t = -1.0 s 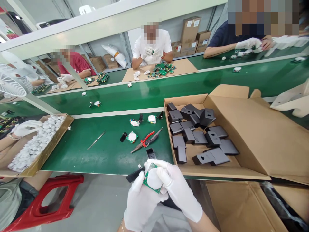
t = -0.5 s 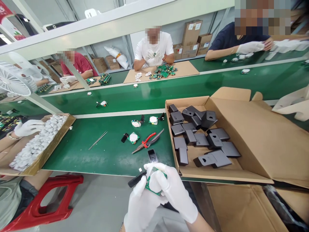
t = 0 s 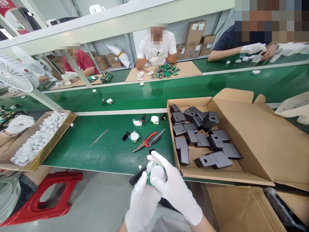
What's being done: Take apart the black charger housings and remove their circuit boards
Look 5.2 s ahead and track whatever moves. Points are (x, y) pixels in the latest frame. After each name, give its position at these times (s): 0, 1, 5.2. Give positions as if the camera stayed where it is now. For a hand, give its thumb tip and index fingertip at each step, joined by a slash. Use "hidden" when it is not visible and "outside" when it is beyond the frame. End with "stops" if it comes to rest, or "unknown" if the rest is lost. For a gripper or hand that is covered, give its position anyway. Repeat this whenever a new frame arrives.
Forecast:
left hand: (148, 168)/(156, 161) (146, 171)/(151, 167) (146, 144)/(146, 127)
right hand: (152, 175)/(151, 153) (148, 187)/(157, 151) unknown

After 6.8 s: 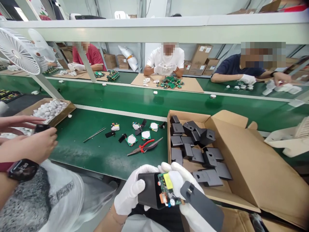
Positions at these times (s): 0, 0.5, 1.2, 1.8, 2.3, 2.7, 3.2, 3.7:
green circuit board with white pad and black end cap: (171, 188) (169, 193) (170, 201) (168, 198) (167, 197) (168, 194) (168, 195) (166, 192)
left hand: (145, 181)/(157, 174) (143, 186)/(155, 175) (146, 189)/(159, 176) (147, 185)/(159, 176) (145, 183)/(158, 175) (146, 183)/(158, 175) (147, 184)/(159, 177) (146, 180)/(157, 175)
right hand: (179, 182)/(172, 164) (176, 198)/(177, 171) (171, 209)/(176, 183) (167, 203)/(172, 183) (165, 203)/(171, 179) (163, 202)/(173, 174) (166, 207)/(174, 176) (161, 200)/(166, 168)

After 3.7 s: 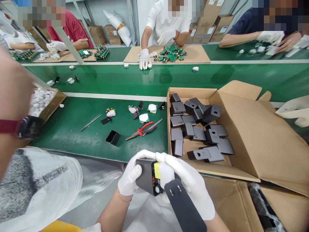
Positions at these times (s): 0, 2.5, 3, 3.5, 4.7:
green circuit board with white pad and black end cap: (163, 177) (147, 163) (150, 168) (150, 165) hidden
black charger housing: (146, 175) (147, 165) (149, 172) (149, 168) (155, 152)
left hand: (141, 166)/(154, 159) (149, 158)/(152, 153) (151, 161)/(151, 153) unknown
right hand: (158, 183)/(160, 154) (156, 166)/(152, 144) (152, 169)/(151, 143) (152, 167)/(153, 144) (179, 158)/(172, 142)

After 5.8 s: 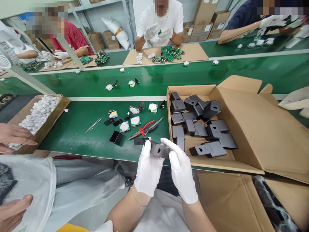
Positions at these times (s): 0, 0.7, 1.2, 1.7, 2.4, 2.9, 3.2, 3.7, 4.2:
green circuit board with white pad and black end cap: hidden (156, 147) (157, 152) (159, 158) hidden hidden hidden (127, 164) (113, 163)
black charger housing: (159, 151) (164, 158) (164, 165) (165, 168) (157, 150) (158, 152) (159, 153) (127, 166) (112, 167)
left hand: (148, 140)/(153, 138) (166, 151)/(155, 137) (174, 162)/(159, 135) (177, 169)/(174, 161) (146, 140)/(158, 138) (147, 139)/(159, 139) (150, 141)/(161, 142) (133, 167)/(125, 153) (116, 165)/(112, 150)
right hand: (170, 151)/(163, 140) (176, 147)/(162, 142) (177, 162)/(161, 150) (167, 170)/(161, 156) (175, 145)/(164, 130) (171, 149)/(159, 138) (171, 151)/(159, 139) (156, 142)/(155, 136) (142, 131)/(146, 134)

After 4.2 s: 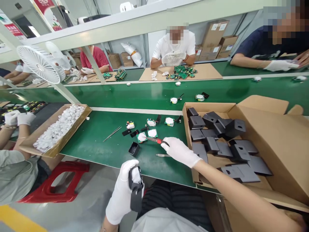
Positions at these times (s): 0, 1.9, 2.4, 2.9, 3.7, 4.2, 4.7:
green circuit board with white pad and black end cap: (136, 176) (189, 170) (187, 177) (186, 175) (157, 157) (157, 147) (130, 133)
black charger housing: (135, 180) (182, 170) (179, 177) (179, 175) (154, 158) (153, 149) (128, 134)
red-handled needle-nose pliers: (157, 140) (235, 218) (228, 214) (222, 211) (183, 164) (181, 153) (198, 137)
left hand: (138, 178)/(136, 162) (180, 175)/(194, 162) (180, 173)/(200, 166) (176, 166)/(195, 168) (152, 148)/(153, 152) (148, 140)/(154, 144) (137, 133)/(140, 126)
right hand: (161, 144)/(165, 148) (237, 224)/(215, 226) unknown

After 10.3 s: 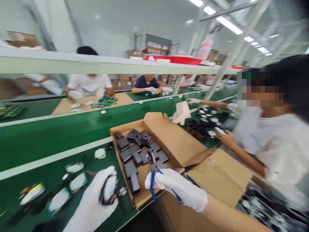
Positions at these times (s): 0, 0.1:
green circuit board with white pad and black end cap: (110, 188) (107, 195)
black charger housing: (106, 191) (103, 199)
blue-handled pliers: (156, 172) (147, 185)
left hand: (113, 188)/(117, 170) (101, 200)/(110, 176)
right hand: (154, 176)/(158, 190) (142, 199)/(144, 201)

